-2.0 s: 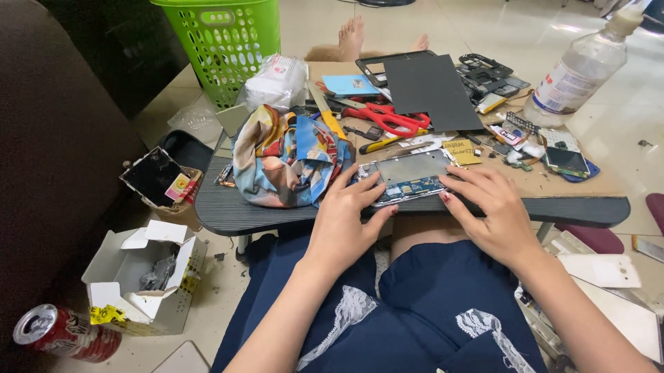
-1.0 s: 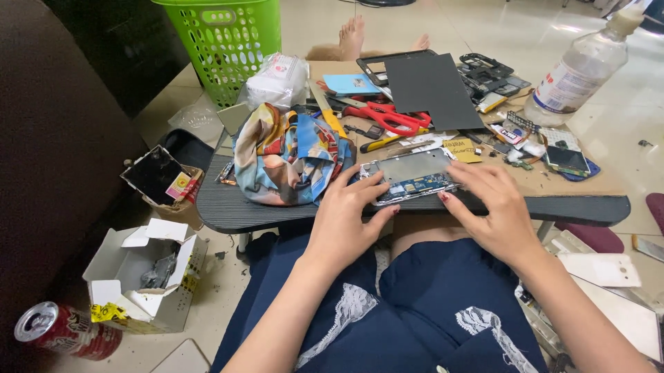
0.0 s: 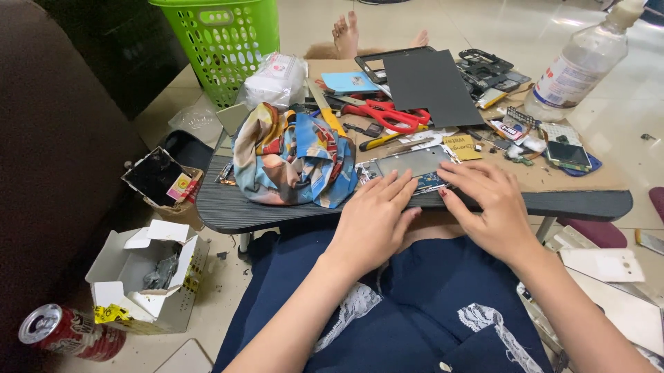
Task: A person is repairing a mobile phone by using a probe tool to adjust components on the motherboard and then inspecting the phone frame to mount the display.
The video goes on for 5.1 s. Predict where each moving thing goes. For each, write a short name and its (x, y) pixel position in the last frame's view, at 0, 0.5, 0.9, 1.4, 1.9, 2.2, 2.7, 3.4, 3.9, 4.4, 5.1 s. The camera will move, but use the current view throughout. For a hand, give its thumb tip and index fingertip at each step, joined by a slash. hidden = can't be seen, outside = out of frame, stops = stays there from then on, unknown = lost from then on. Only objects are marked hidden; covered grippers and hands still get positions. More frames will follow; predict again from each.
dark folding lap table topped with cardboard: (414, 143) (414, 143) (414, 143) (414, 143) (414, 143) (413, 141) (413, 142) (411, 137) (406, 145) (401, 149) (398, 143)
left hand: (417, 212)/(417, 177) (405, 201)/(399, 178) (406, 203)/(395, 183) (391, 188)/(388, 176) (352, 201)/(374, 161) (352, 188)/(370, 162) (346, 204)/(374, 168) (215, 113)/(219, 130) (210, 119)/(217, 147) (197, 125)/(209, 154) (194, 119)/(209, 144)
right hand: (442, 192)/(435, 175) (446, 189)/(435, 170) (447, 190)/(439, 170) (443, 193)/(433, 171) (456, 208)/(430, 149) (461, 200)/(428, 151) (455, 209)/(430, 151) (537, 126)/(537, 129) (573, 132)/(580, 160) (572, 134)/(582, 163) (574, 131)/(584, 157)

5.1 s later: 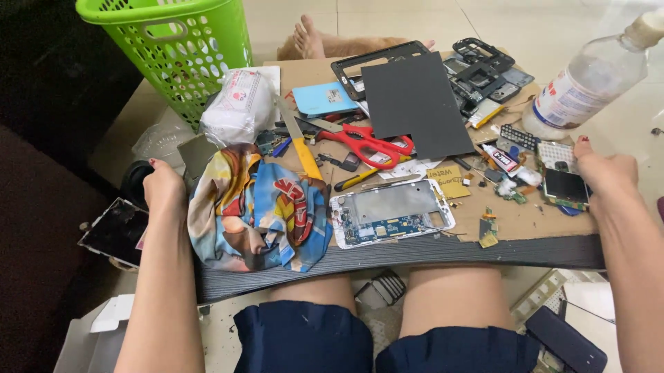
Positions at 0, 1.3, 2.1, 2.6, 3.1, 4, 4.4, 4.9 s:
dark folding lap table topped with cardboard: (386, 169) (384, 167) (390, 170) (395, 171) (407, 154) (388, 179) stops
left hand: (151, 161)/(174, 182) (141, 146)/(164, 164) (152, 216)/(155, 233) (164, 215)/(184, 232) (181, 198)/(188, 208) (152, 249)/(130, 236) (381, 251)/(360, 227) (405, 244)/(368, 211)
right hand: (583, 140)/(595, 168) (588, 148)/(599, 173) (657, 159)/(653, 170) (322, 280)/(340, 233) (324, 280)/(350, 232) (369, 263)/(390, 225) (427, 241)/(444, 212) (424, 236)/(442, 201)

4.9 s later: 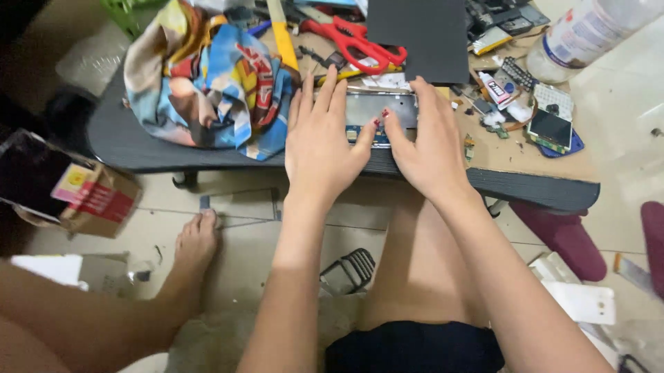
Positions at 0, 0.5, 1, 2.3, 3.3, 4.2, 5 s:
left hand: (370, 123)/(338, 83) (386, 125)/(342, 78) (361, 103)/(328, 85) (356, 110)/(318, 82) (356, 111)/(319, 84) (379, 156)/(356, 109) (199, 125)/(218, 143)
right hand: (390, 117)/(414, 84) (400, 114)/(411, 87) (392, 96)/(406, 76) (388, 99)/(403, 90) (389, 98)/(404, 90) (400, 166)/(412, 148) (462, 138)/(433, 147)

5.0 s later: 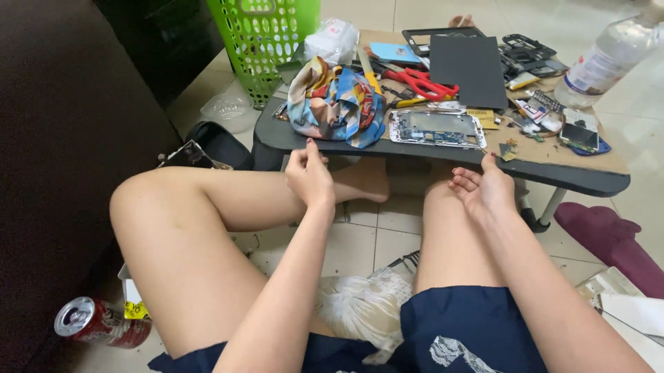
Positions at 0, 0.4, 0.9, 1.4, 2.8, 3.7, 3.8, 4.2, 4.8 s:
dark folding lap table topped with cardboard: (436, 105) (433, 105) (432, 106) (438, 105) (434, 108) (416, 134) (418, 129) (422, 121) (424, 125)
left hand: (312, 143)/(321, 155) (312, 141)/(325, 155) (310, 140)/(319, 153) (313, 138)/(320, 151) (309, 145)/(315, 153) (258, 107)/(247, 122) (267, 102)/(256, 117) stops
right hand: (498, 152)/(475, 163) (493, 151)/(470, 164) (487, 150)/(471, 160) (494, 151)/(478, 161) (486, 155)/(474, 168) (600, 151)/(599, 166) (588, 143)/(594, 160) (586, 134)/(604, 149) (587, 138)/(602, 157)

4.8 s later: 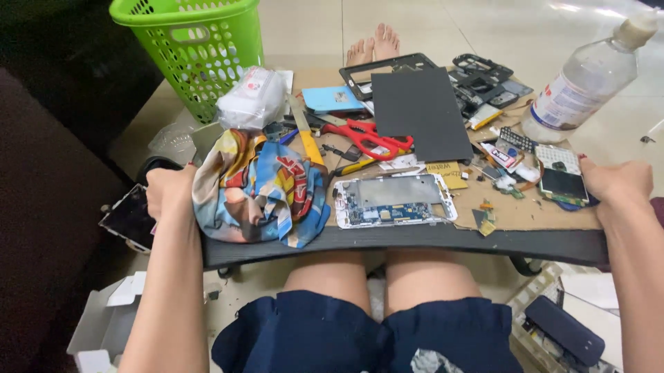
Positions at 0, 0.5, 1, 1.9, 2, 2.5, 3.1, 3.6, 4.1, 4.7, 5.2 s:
metal tweezers: (398, 171) (398, 171) (398, 171) (398, 171) (398, 171) (398, 171) (398, 171) (394, 165) (387, 171) (390, 144) (443, 146)
left hand: (191, 168)/(179, 188) (190, 169)/(179, 191) (189, 171)/(178, 194) (190, 164)/(175, 188) (188, 163)/(175, 188) (187, 161)/(174, 187) (384, 139)/(378, 122) (381, 161)/(378, 153) (370, 175)/(368, 173) (360, 149)/(361, 150) (392, 153)/(397, 142)
right hand: (584, 161)/(604, 183) (584, 161)/(595, 181) (591, 156)/(603, 181) (590, 169)/(605, 189) (588, 167)/(601, 189) (592, 178)/(603, 195) (449, 125)/(450, 125) (401, 177)/(410, 162) (410, 178)/(413, 175) (410, 156)/(423, 138) (427, 150)/(424, 145)

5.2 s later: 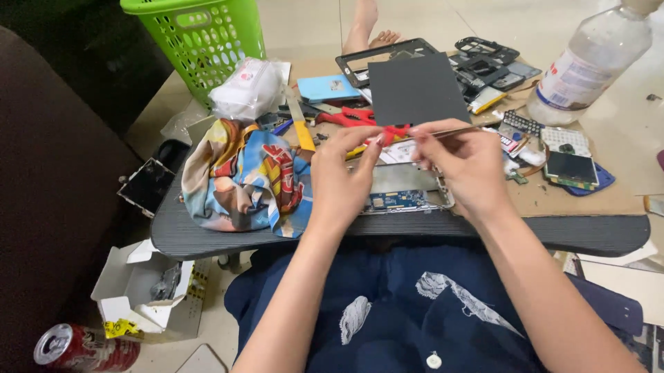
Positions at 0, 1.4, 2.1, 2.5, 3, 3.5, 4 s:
metal tweezers: (436, 135) (444, 161) (443, 162) (447, 158) (444, 159) (444, 160) (449, 148)
left hand: (381, 141)/(386, 130) (413, 214)/(406, 187) (412, 213)/(408, 189) (413, 214)/(410, 191) (421, 212)/(412, 190) (416, 204)/(413, 189) (358, 202)/(346, 162)
right hand: (416, 138)/(414, 133) (424, 164)/(419, 175) (423, 164)/(420, 176) (425, 160)/(421, 172) (425, 161)/(420, 176) (423, 161)/(419, 176) (428, 153)/(428, 162)

